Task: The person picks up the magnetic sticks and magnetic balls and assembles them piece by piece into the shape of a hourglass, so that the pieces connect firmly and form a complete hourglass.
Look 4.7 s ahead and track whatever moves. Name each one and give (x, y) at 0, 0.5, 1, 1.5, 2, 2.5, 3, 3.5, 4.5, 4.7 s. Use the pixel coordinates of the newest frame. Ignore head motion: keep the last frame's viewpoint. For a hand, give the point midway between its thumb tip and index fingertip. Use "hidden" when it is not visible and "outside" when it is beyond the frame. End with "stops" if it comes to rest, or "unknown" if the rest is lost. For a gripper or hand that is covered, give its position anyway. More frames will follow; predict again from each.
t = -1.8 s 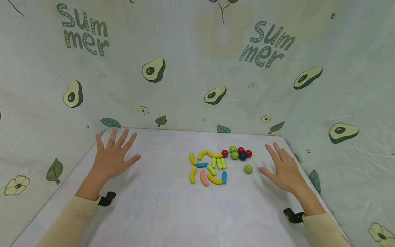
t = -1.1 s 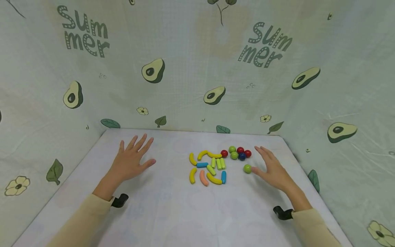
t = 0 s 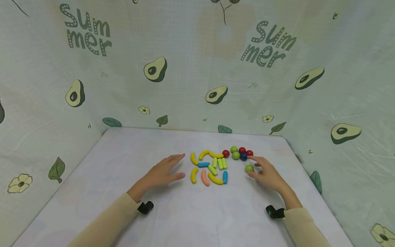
yellow curved magnetic stick: (194, 175) (194, 175) (193, 175) (193, 174) (190, 172) (188, 173) (185, 173) (183, 175) stops
green magnetic ball: (249, 169) (249, 169) (249, 170) (249, 170) (249, 169) (249, 169) (246, 168) (231, 170) (202, 179) (200, 181)
left hand: (185, 167) (192, 170) (197, 175) (196, 176) (193, 174) (192, 174) (189, 175) (187, 176) stops
right hand: (250, 166) (249, 170) (249, 171) (250, 171) (250, 171) (251, 170) (247, 170) (231, 172) (201, 181) (199, 182)

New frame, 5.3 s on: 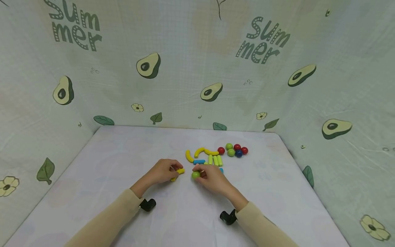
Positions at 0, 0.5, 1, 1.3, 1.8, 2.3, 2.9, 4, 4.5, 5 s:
yellow curved magnetic stick: (177, 174) (177, 174) (178, 175) (179, 176) (180, 176) (180, 179) (180, 183) stops
green magnetic ball: (196, 176) (193, 174) (191, 173) (192, 172) (191, 172) (190, 171) (189, 172) stops
right hand: (194, 177) (191, 175) (190, 174) (190, 173) (190, 173) (191, 173) (190, 173) (206, 170) (209, 175) (210, 177)

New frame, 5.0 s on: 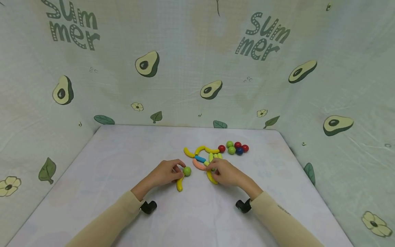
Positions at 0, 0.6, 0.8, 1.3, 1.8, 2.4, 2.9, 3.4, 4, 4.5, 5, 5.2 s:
yellow curved magnetic stick: (180, 183) (180, 183) (179, 183) (179, 183) (180, 183) (179, 184) (179, 184) (179, 184) (179, 187) (179, 194) (182, 197) (183, 199)
green magnetic ball: (187, 172) (187, 171) (187, 171) (187, 171) (187, 172) (187, 171) (186, 171) (186, 171) (184, 174) (180, 179) (181, 183) (180, 185)
yellow curved magnetic stick: (211, 178) (212, 180) (210, 181) (208, 181) (206, 181) (200, 175) (198, 171) (198, 167) (195, 169) (190, 172) stops
right hand: (210, 175) (212, 179) (210, 180) (210, 182) (207, 183) (201, 178) (198, 173) (198, 170) (195, 170) (191, 173) stops

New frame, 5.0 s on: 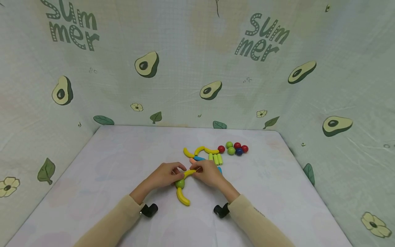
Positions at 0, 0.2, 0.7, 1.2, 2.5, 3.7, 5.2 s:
dark blue magnetic ball: (239, 152) (239, 152) (239, 152) (239, 152) (240, 155) (214, 163) (196, 172)
right hand: (191, 174) (191, 175) (190, 177) (193, 175) (240, 157) (214, 165) (196, 174)

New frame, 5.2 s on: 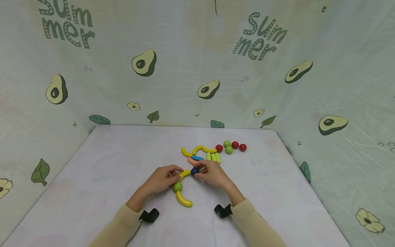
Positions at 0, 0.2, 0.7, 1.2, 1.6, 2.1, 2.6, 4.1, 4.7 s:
yellow curved magnetic stick: (182, 200) (182, 200) (186, 202) (190, 204) (191, 205) (191, 205) (191, 205) stops
green magnetic ball: (178, 187) (178, 187) (179, 190) (179, 193) (180, 197) (179, 196) stops
yellow curved magnetic stick: (184, 174) (184, 174) (183, 176) (179, 179) (177, 184) (176, 183) stops
dark blue magnetic ball: (194, 172) (194, 171) (193, 172) (189, 172) (187, 174) (186, 174) (185, 174) (183, 173) (182, 173)
pink curved magnetic stick: (193, 162) (193, 162) (193, 162) (193, 162) (193, 162) (193, 162) (195, 163) (191, 169) (192, 173)

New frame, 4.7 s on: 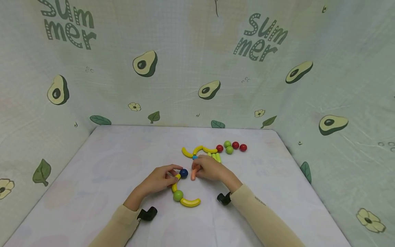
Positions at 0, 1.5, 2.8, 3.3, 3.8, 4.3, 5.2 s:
yellow curved magnetic stick: (190, 203) (191, 204) (197, 207) (203, 200) stops
green magnetic ball: (178, 196) (178, 196) (183, 206) (191, 204) stops
yellow curved magnetic stick: (175, 183) (175, 183) (173, 195) (178, 199) stops
dark blue magnetic ball: (183, 173) (184, 173) (177, 183) stops
pink curved magnetic stick: (194, 173) (195, 169) (187, 173) (184, 173) stops
right hand: (194, 175) (196, 172) (190, 174) (186, 173) (186, 173) (208, 163) (229, 154)

